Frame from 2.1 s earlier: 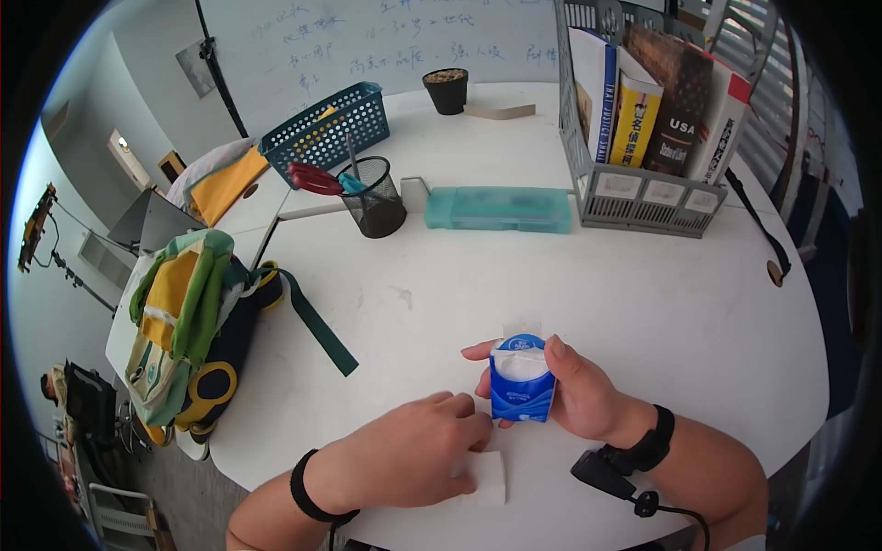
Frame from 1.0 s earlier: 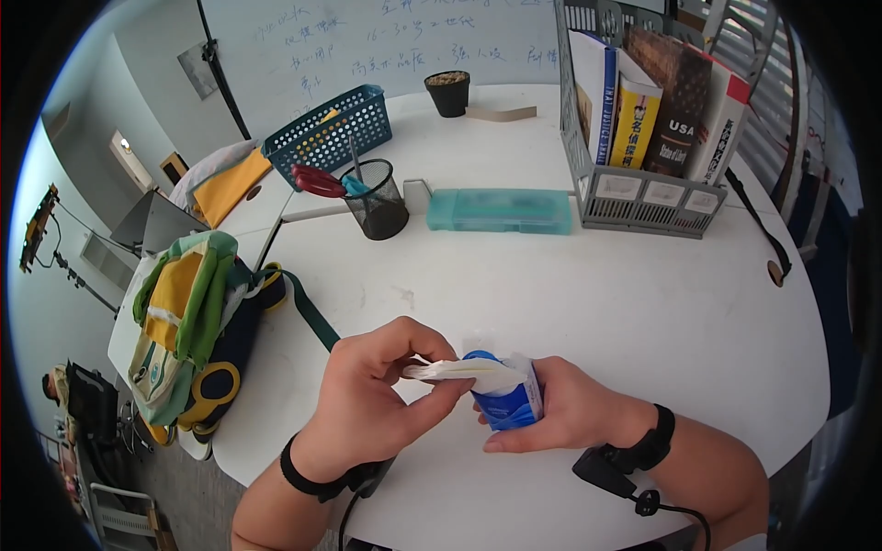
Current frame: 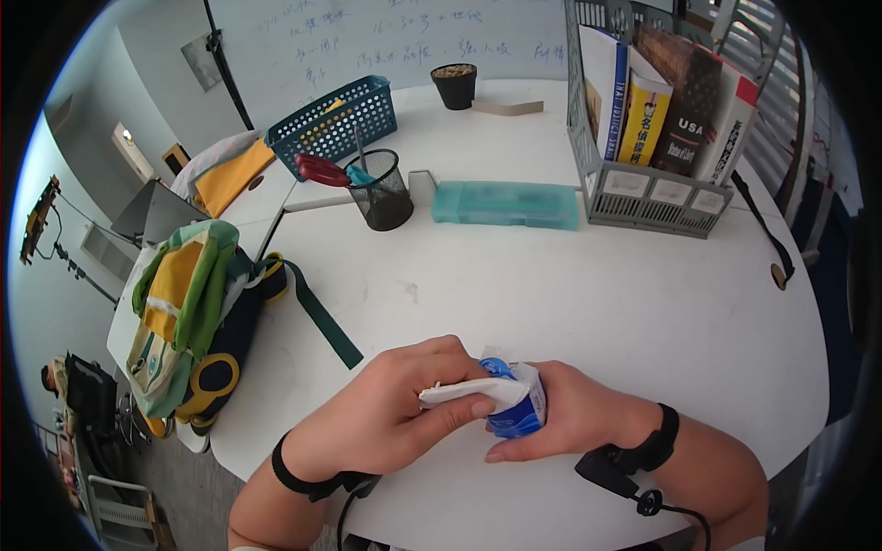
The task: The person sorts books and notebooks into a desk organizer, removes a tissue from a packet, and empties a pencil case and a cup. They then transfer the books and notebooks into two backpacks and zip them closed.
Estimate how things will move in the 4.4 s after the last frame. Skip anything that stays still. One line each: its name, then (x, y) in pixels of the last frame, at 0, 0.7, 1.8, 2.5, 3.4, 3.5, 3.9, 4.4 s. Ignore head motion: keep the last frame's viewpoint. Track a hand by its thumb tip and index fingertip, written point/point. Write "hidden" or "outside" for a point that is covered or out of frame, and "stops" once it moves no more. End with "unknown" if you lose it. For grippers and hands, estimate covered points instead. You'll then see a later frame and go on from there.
folded white tissue: (474, 393) (450, 383) (461, 377) (471, 391) (481, 388) (488, 390) (499, 400) hidden
left hand: (488, 414)/(485, 393) (483, 398)/(454, 382) (466, 404)/(475, 360) (482, 420)/(509, 341) (478, 424)/(485, 363) (478, 410)/(479, 362) (488, 408)/(493, 391) (487, 406)/(487, 345)
right hand: (489, 464)/(481, 404) (488, 467)/(486, 412) (482, 440)/(483, 401) (494, 446)/(487, 427) (486, 433)/(481, 423) (487, 436)/(476, 422) (485, 443)/(480, 423) (488, 433)/(474, 419)

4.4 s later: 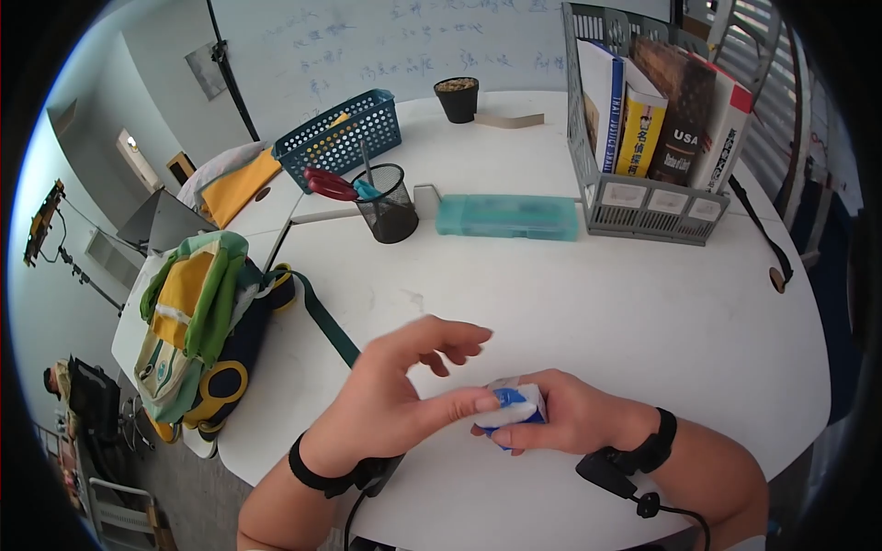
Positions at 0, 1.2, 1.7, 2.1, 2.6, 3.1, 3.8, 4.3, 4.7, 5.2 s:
blue tissue packet: (514, 409) (511, 408) (516, 411) (519, 399) (514, 391) (399, 320) (382, 310) (370, 304) stops
translucent teal pencil case: (507, 216) (507, 216) (507, 216) (507, 216) (507, 216) (507, 216) (525, 215) (526, 318) (501, 405) (506, 406)
left hand: (490, 410)/(491, 352) (489, 409)/(480, 400) (490, 411)/(494, 393) (483, 407)/(505, 397) (474, 394)/(487, 352) (398, 326)/(387, 307) (510, 248)/(503, 183) (499, 356)/(510, 292) (482, 445)/(507, 361) (473, 444)/(490, 396)
right hand: (491, 435)/(479, 423) (492, 444)/(481, 424) (492, 435)/(481, 421) (515, 384)/(480, 380) (498, 397)/(480, 390) (488, 426)/(466, 388) (494, 414)/(461, 392) (502, 434)/(486, 429) (556, 427)/(545, 347) (559, 439)/(543, 371)

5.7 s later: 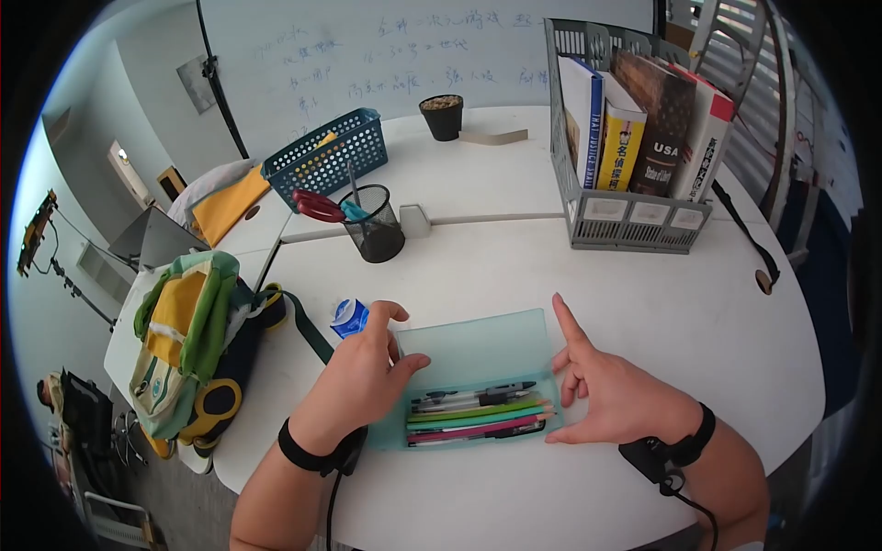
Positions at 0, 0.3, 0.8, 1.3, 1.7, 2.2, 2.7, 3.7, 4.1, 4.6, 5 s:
translucent teal pencil case: (466, 402) (476, 396) (473, 382) (470, 380) (465, 366) (473, 388) (469, 356) (518, 499) (529, 481) (528, 502) (515, 470)
pink pencil: (480, 428) (483, 418) hidden hidden hidden hidden hidden (466, 353) stops
teal pencil: (480, 420) (484, 410) hidden hidden hidden hidden hidden (487, 395) stops
green pencil: (477, 410) (484, 402) hidden hidden hidden hidden hidden (500, 402) stops
left hand: (426, 370)/(402, 327) (429, 417)/(437, 363) (422, 420)/(439, 377) (417, 385)/(423, 370) (393, 355)/(413, 359) (387, 372)/(412, 369) (387, 352)/(403, 352) (443, 544)/(436, 540) (462, 534)/(451, 525) (451, 398)/(452, 379) (428, 382)/(428, 368)
right hand: (549, 443)/(561, 306) (557, 439)/(546, 340) (550, 393)/(541, 377) (552, 380)/(551, 349) (550, 384)/(539, 351) (564, 375)/(547, 357) (555, 375)/(546, 378) (565, 443)/(553, 450) (572, 434)/(564, 433) (578, 453)/(553, 447) (563, 416)/(550, 410)

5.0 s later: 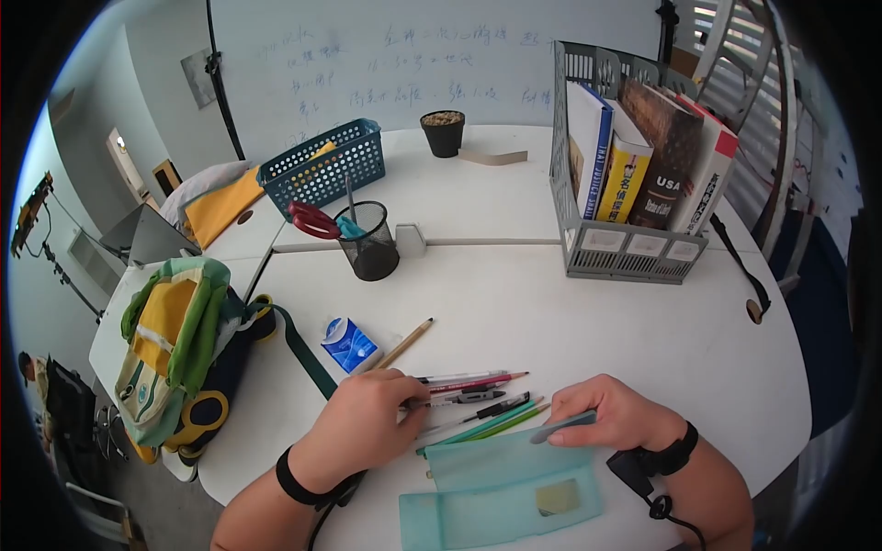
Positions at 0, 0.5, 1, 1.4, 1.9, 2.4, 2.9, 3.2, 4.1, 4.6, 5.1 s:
translucent teal pencil case: (504, 496) (501, 487) (488, 470) (491, 469) (499, 462) (494, 464) (489, 496) (488, 495) (494, 485) (479, 506) (479, 506)
clear pen with gray grip: (455, 399) (330, 344) (306, 352) (342, 394) (505, 499) (509, 503) (492, 524) stops
clear pen with black grip: (454, 406) (454, 406) (454, 406) (454, 406) (454, 406) (454, 406) (454, 406) (451, 404) (500, 511) (485, 509) (485, 509)
clear and black pen cap: (515, 401) (515, 401) (515, 401) (515, 401) (515, 401) (515, 401) (515, 401) (515, 401) (515, 401) (515, 401) (554, 413)
left hand: (420, 407)/(421, 394) (289, 330)/(286, 291) (264, 326)/(230, 286) (318, 378)/(261, 317) (478, 512)/(472, 503) (461, 518)/(501, 501) (418, 483)/(432, 478) (411, 419)/(410, 407) (449, 522)/(463, 518) (447, 433)/(438, 419) (448, 437)/(461, 415)
right hand: (553, 445)/(540, 438) (545, 449)/(538, 439) (544, 438)/(540, 430) (545, 434)/(543, 427) (546, 432)/(545, 428) (544, 438)/(551, 434) (556, 472)/(533, 459) (550, 463)/(540, 455) (554, 445)/(543, 435) (579, 473)/(541, 445) (541, 392)/(530, 391)

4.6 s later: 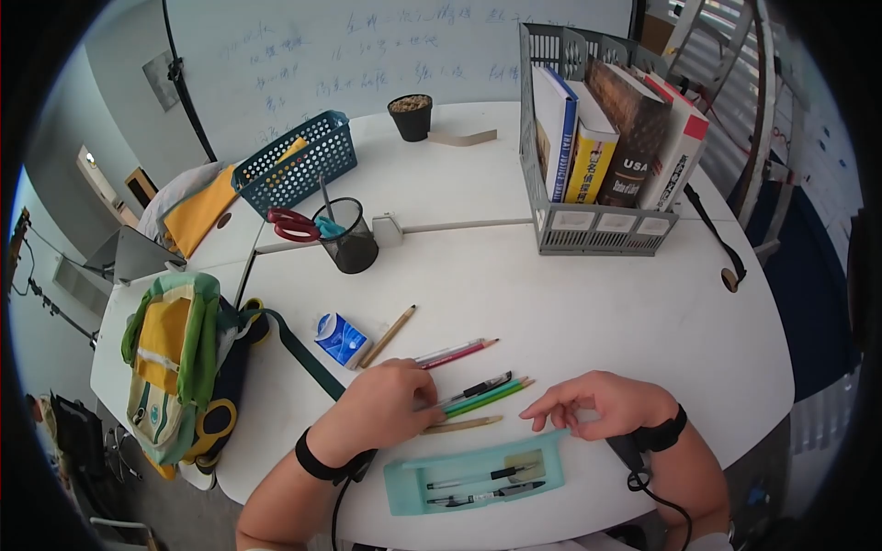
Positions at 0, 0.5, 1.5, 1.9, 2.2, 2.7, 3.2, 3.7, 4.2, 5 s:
clear gel pen with black grip: (466, 394) (486, 400) (463, 398) (419, 377) (436, 390) (433, 387) (454, 414) (457, 453) (493, 464) (495, 472)
clear and black pen cap: (499, 380) (533, 388) (539, 372) (542, 339) (510, 369) (510, 373) (504, 408) (514, 439) (524, 451) (521, 458)
left hand: (438, 413)/(429, 400) (439, 419)/(448, 399) (417, 401)/(419, 401) (398, 391)/(400, 373) (409, 403)/(411, 381) (407, 401)/(410, 380) (420, 427)/(424, 405) (409, 459)/(409, 441) (451, 488)/(483, 462) (461, 501)/(488, 487)
right hand: (561, 442)/(523, 418) (518, 371)/(509, 370) (535, 357)/(530, 364) (551, 343)/(535, 338) (526, 379)/(505, 362) (522, 384)/(502, 367) (511, 422)/(494, 404) (539, 459)/(510, 411) (534, 437)/(529, 430) (534, 444)/(531, 433)

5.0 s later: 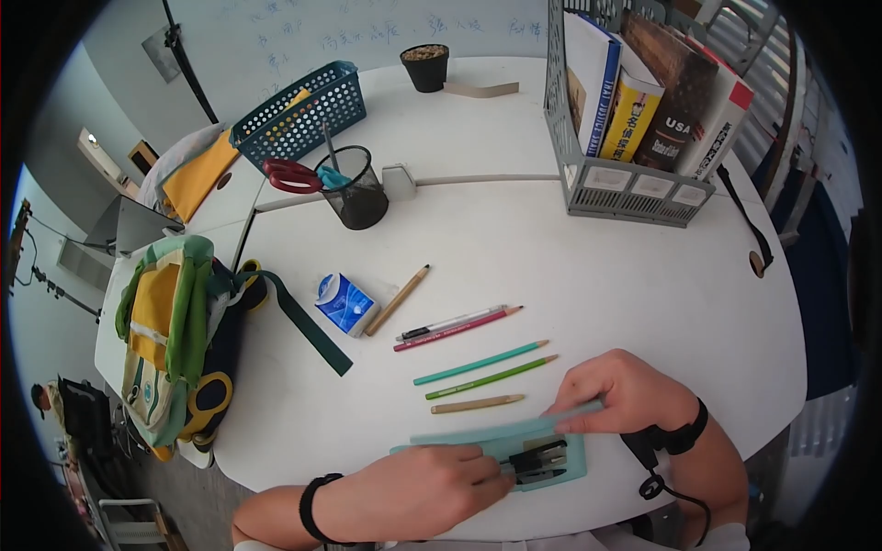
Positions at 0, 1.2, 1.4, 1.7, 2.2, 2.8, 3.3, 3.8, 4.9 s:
translucent teal pencil case: (499, 452) (488, 467) (491, 458) (498, 449) (507, 441) stops
white pen with blue label: (451, 324) (431, 338) (459, 446) (472, 446) (508, 443) (510, 449) (511, 450) (509, 437) (513, 437)
left hand: (477, 495)/(508, 480) (387, 356)/(372, 337) (388, 433)/(366, 411) (411, 464)/(388, 447) (453, 461)/(457, 458) (460, 468)/(477, 459) (462, 498)/(466, 496) (460, 494)/(460, 487) (460, 487)/(466, 477)
right hand: (560, 431)/(556, 416) (564, 446)/(545, 429) (562, 433)/(552, 420) (558, 411)/(578, 409) (559, 402)/(584, 404) (559, 403)/(582, 404) (558, 402)/(572, 403) stops

